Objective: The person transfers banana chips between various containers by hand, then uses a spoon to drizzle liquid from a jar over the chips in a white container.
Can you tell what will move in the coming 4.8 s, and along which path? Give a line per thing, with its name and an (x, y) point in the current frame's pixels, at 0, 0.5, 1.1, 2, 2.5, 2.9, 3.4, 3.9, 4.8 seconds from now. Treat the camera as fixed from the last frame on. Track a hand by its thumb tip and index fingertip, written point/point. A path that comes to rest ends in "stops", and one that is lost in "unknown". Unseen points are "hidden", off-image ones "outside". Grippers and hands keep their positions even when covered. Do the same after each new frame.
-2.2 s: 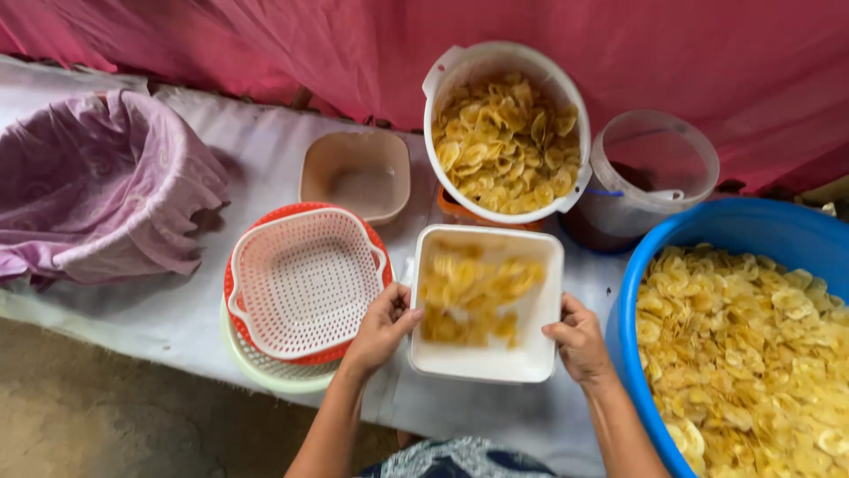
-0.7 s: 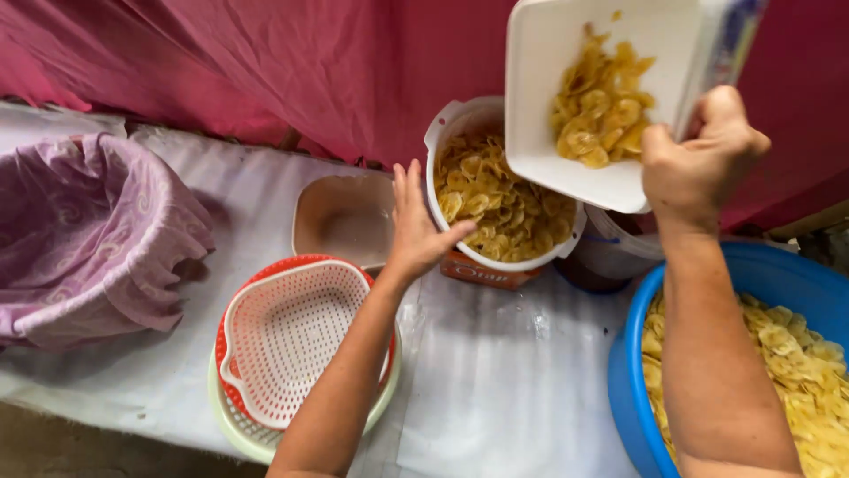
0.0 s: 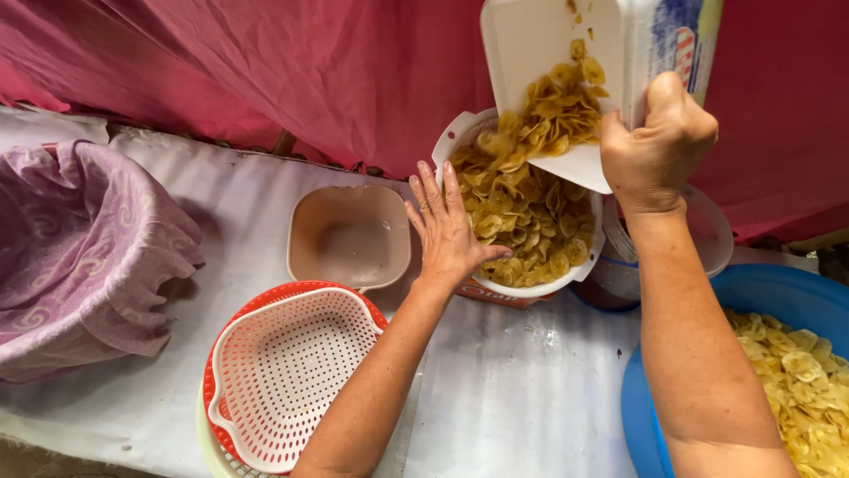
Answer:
white square plastic tub: (597, 80) (610, 84) (640, 76) (622, 72) (621, 76) (619, 92) (608, 322) (502, 405) (531, 398)
left hand: (510, 256)/(443, 165) (509, 261)/(442, 169) (516, 236)/(444, 146) (427, 82)/(472, 94) (434, 88)/(474, 105) (483, 77)/(500, 76) (549, 334)/(538, 310) (450, 394)/(439, 390) (575, 394)/(563, 358)
right hand: (635, 119)/(648, 127) (642, 123)/(653, 124) (663, 127)/(662, 138) (626, 148)/(639, 174) (643, 146)/(652, 170) (678, 144)/(683, 159) (680, 362)/(682, 338) (817, 412)/outside (754, 352)/(755, 345)

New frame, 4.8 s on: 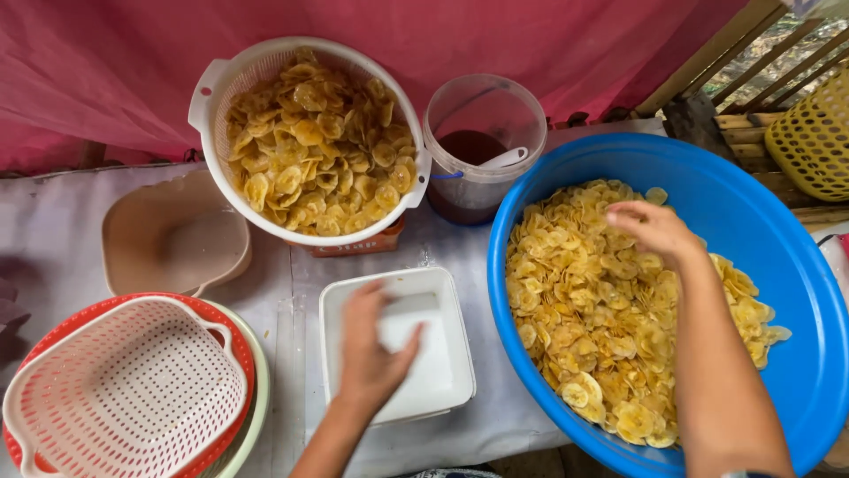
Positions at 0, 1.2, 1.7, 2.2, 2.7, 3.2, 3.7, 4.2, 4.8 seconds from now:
white square plastic tub: (397, 345) (397, 345) (397, 345) (397, 345) (397, 345) (397, 345) (409, 322) (412, 319) (417, 313)
white plastic spoon: (504, 159) (504, 159) (504, 159) (504, 159) (504, 159) (504, 159) (504, 159) (487, 156) (468, 152)
handful of banana chips: hidden (581, 266) (551, 261) (402, 329) (399, 319) stops
left hand: (418, 327)/(390, 298) (565, 302)/(560, 243) (544, 299)/(524, 242) (384, 370)/(376, 298) (377, 311)/(379, 291) (331, 339)/(303, 316) (347, 321)/(340, 324) (353, 314)/(344, 316) (359, 311)/(350, 312)
right hand: (598, 218)/(607, 209) (577, 280)/(570, 241) (543, 288)/(534, 236) (415, 331)/(394, 291) (520, 224)/(524, 216) (537, 277)/(547, 243) (549, 249)/(547, 239) (460, 182)/(467, 174) (487, 150)/(472, 145)

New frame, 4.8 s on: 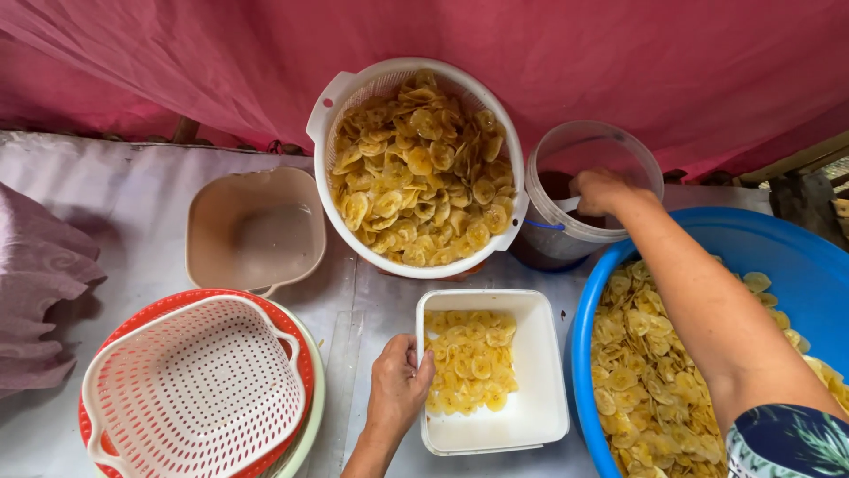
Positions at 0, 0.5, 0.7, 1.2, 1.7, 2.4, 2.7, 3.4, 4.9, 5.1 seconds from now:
white square plastic tub: (491, 372) (492, 369) (493, 370) (490, 367) (484, 370) (493, 370) (487, 374) (478, 362) (439, 421) (437, 405)
white plastic spoon: (568, 204) (591, 204) (602, 205) (540, 318) (603, 228) (583, 211) (602, 212) (527, 341) (633, 313) (633, 313)
handful of banana chips: (470, 361) (470, 361) (470, 361) (470, 361) (470, 361) (470, 361) (470, 361) (470, 361) (443, 389) (428, 400)
left hand: (430, 353)/(420, 351) (431, 351)/(422, 349) (433, 350)/(424, 346) (429, 347)/(419, 345) (425, 352)/(415, 348) (433, 352)/(422, 348) (428, 353)/(418, 351) (414, 345)/(406, 343) (357, 435)/(354, 425) (366, 422)/(361, 420)
right hand: (589, 207)/(571, 196) (635, 216)/(651, 212) (648, 219)/(660, 224) (581, 318)/(596, 307) (656, 242)/(662, 244) (605, 210)/(622, 200) (646, 219)/(660, 226) (567, 326)/(585, 324) (529, 427)/(528, 419) (516, 386)/(511, 391)

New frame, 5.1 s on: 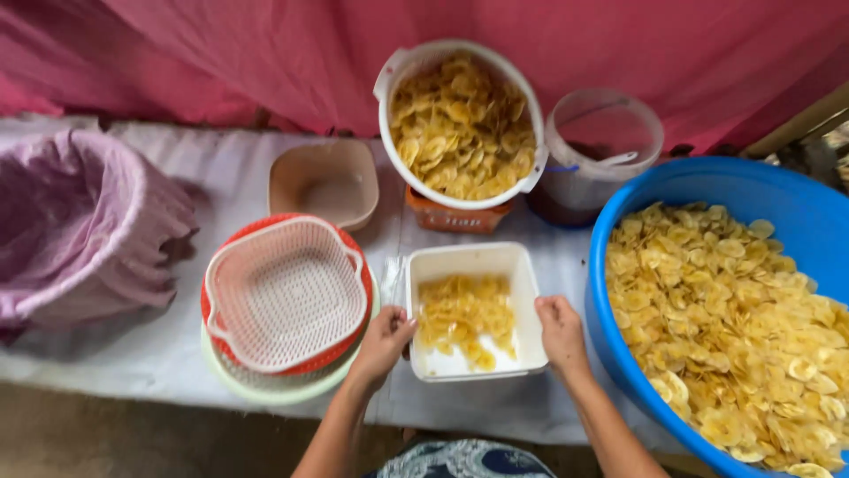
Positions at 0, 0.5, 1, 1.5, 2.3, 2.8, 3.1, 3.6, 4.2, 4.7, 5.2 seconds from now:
white square plastic tub: (474, 311) (468, 304) (464, 303) (469, 295) (482, 319) (490, 325) (474, 302) (479, 300) (481, 314) (480, 310) (474, 311)
handful of banana chips: (466, 316) (458, 309) (454, 310) (460, 298) (465, 291) (474, 303) (462, 306) (466, 305) (467, 307) (462, 302) (459, 307)
left hand: (417, 321)/(412, 322) (409, 316)/(405, 318) (408, 314)/(403, 319) (411, 306)/(407, 308) (412, 340)/(407, 333) (414, 339)/(409, 333) (413, 319)/(408, 319) (420, 316)/(415, 316) (416, 336)/(410, 331) (417, 334)/(412, 327) (411, 333)/(403, 331)
right hand: (540, 301)/(536, 308) (526, 292)/(524, 301) (523, 288)/(520, 297) (529, 284)/(528, 291) (559, 317)/(555, 315) (567, 325)/(561, 320) (539, 288)/(536, 297) (545, 288)/(541, 297) (551, 301)/(548, 308) (550, 296)/(544, 304) (545, 295)/(542, 309)

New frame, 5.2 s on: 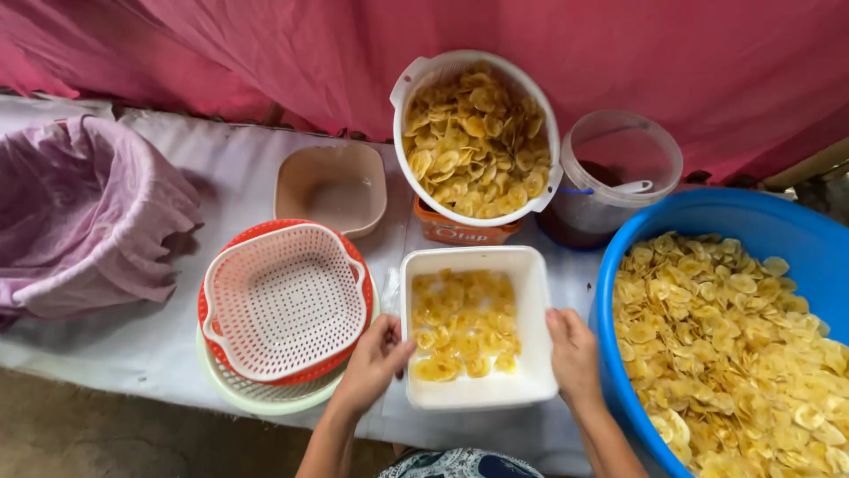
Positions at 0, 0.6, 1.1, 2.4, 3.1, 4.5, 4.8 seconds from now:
white square plastic tub: (478, 328) (496, 341) (497, 344) (470, 318) (489, 331) (477, 323) (504, 350)
handful of banana chips: (463, 324) (477, 311) (472, 316) (457, 323) (472, 325) (463, 327) (478, 323)
left hand: (411, 347)/(404, 344) (418, 372)/(411, 365) (412, 378)/(404, 372) (407, 322)/(404, 327) (418, 346)/(410, 345) (418, 329)/(412, 331) (411, 396)/(405, 381)
right hand: (551, 317)/(547, 331) (582, 337)/(577, 346) (585, 340)/(576, 349) (532, 302)/(528, 318) (564, 319)/(553, 328) (540, 298)/(535, 313) (585, 349)/(575, 352)

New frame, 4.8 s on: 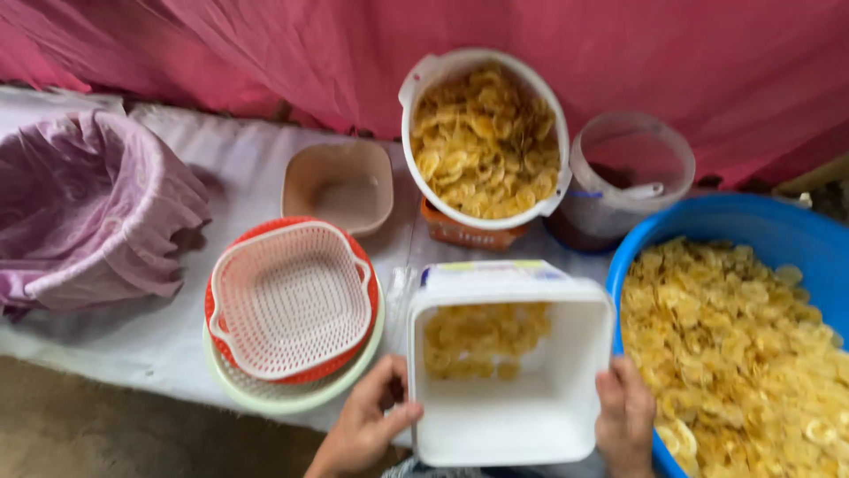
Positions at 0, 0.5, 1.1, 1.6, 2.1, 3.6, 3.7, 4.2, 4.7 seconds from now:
white square plastic tub: (509, 368) (506, 350) (498, 362) (508, 367) (509, 362) (494, 358) (511, 379) (500, 365) (496, 358)
left hand: (413, 412)/(408, 396) (418, 392)/(410, 377) (414, 406)/(409, 390) (413, 417)/(408, 404) (417, 416)/(409, 403) (414, 384)/(406, 379) (412, 413)/(407, 398) (411, 408)/(406, 394) (415, 389)/(409, 380)
right hand: (592, 369)/(582, 371) (598, 353)/(581, 350) (581, 346)/(574, 355) (588, 358)/(578, 360) (591, 358)/(578, 358) (571, 349)/(563, 360) (592, 372)/(582, 372) (587, 362)/(576, 363) (580, 352)/(573, 363)

